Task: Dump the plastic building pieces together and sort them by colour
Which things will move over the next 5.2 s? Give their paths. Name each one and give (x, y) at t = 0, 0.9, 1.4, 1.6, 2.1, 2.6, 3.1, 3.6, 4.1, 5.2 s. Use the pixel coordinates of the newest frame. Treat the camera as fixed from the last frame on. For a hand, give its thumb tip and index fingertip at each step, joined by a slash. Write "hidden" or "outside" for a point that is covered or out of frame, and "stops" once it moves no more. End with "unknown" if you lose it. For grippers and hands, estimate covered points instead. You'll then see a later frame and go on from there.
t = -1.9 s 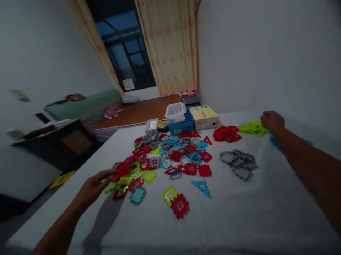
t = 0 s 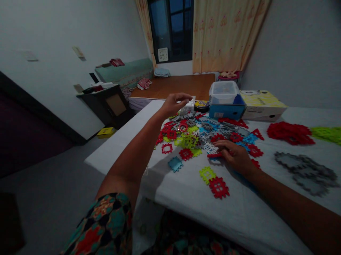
small white lattice piece: hidden hidden hidden (226, 147) (223, 149) (266, 145) outside outside outside outside
red tile with round hole: hidden hidden hidden (228, 155) (222, 164) stops
left hand: (189, 103)/(192, 101) (207, 96)/(209, 95) (208, 150)/(213, 150) (204, 146)/(204, 146) (207, 147)/(210, 145) (204, 144)/(207, 145) (204, 144)/(207, 145) (202, 143)/(205, 144) stops
right hand: (223, 151)/(214, 147) (208, 144)/(203, 142) (234, 140)/(227, 139) (230, 146)/(223, 146) (220, 153)/(219, 150) (258, 148)/(262, 147) outside outside/(336, 160) (212, 145)/(216, 137) (254, 134)/(247, 129)

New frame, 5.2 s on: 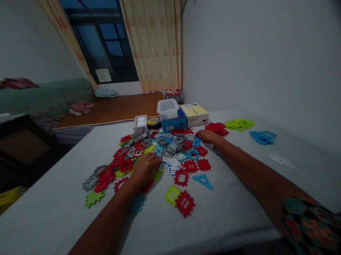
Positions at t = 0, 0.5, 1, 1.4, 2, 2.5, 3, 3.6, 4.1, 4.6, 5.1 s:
grey toothed tile: hidden hidden (180, 143) (196, 130) (233, 150) hidden hidden hidden hidden hidden hidden
grey toothed tile: hidden hidden (171, 158) (171, 158) (171, 158) (170, 163) (198, 136) (215, 147) (216, 147) (217, 147) (222, 146)
left hand: (160, 163)/(164, 163) (159, 163)/(163, 163) (157, 162)/(161, 162) (154, 161)/(158, 159) stops
right hand: (200, 139)/(195, 136) (209, 128)/(206, 125) (182, 146)/(180, 142) (198, 132)/(197, 128) (225, 135)/(224, 137) (176, 159)/(170, 152) (200, 134)/(197, 133) (211, 141)/(210, 141) (212, 145)/(209, 145) (216, 145)/(213, 144) (223, 141)/(219, 140)

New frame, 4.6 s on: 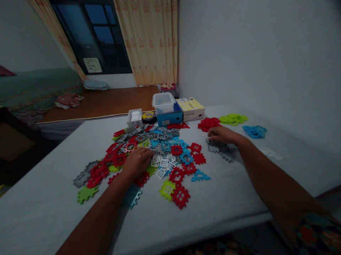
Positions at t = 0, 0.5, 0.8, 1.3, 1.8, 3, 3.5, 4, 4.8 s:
grey plastic building piece: hidden hidden (155, 148) (202, 142) (212, 138) hidden hidden hidden hidden
left hand: (151, 156)/(155, 154) (151, 155)/(155, 153) (153, 149)/(157, 147) (197, 142)/(199, 139) (209, 138)/(208, 136) (170, 161)/(172, 159) (164, 159)/(167, 159) (153, 147)/(156, 145) (139, 151)/(144, 145)
right hand: (211, 140)/(208, 138) (218, 136)/(213, 135) (214, 138)/(208, 137) (210, 136)/(203, 133) (220, 137)/(214, 133) (204, 134)/(204, 131) (198, 132)/(197, 129) (190, 157)/(186, 149) (189, 145)/(194, 146)

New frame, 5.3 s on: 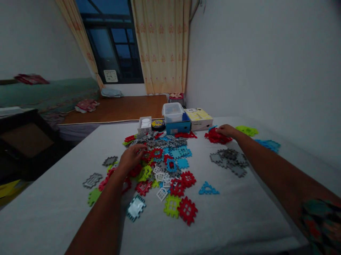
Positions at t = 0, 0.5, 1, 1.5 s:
red openwork tile: (156, 154) (192, 147) (200, 136) (218, 132)
left hand: (144, 150)/(147, 148) (168, 157)/(168, 144) (167, 156)/(167, 146) (164, 160)/(164, 151)
right hand: (214, 131)/(219, 135) (188, 148)/(189, 150) (200, 137)/(201, 139) (219, 126)/(221, 127)

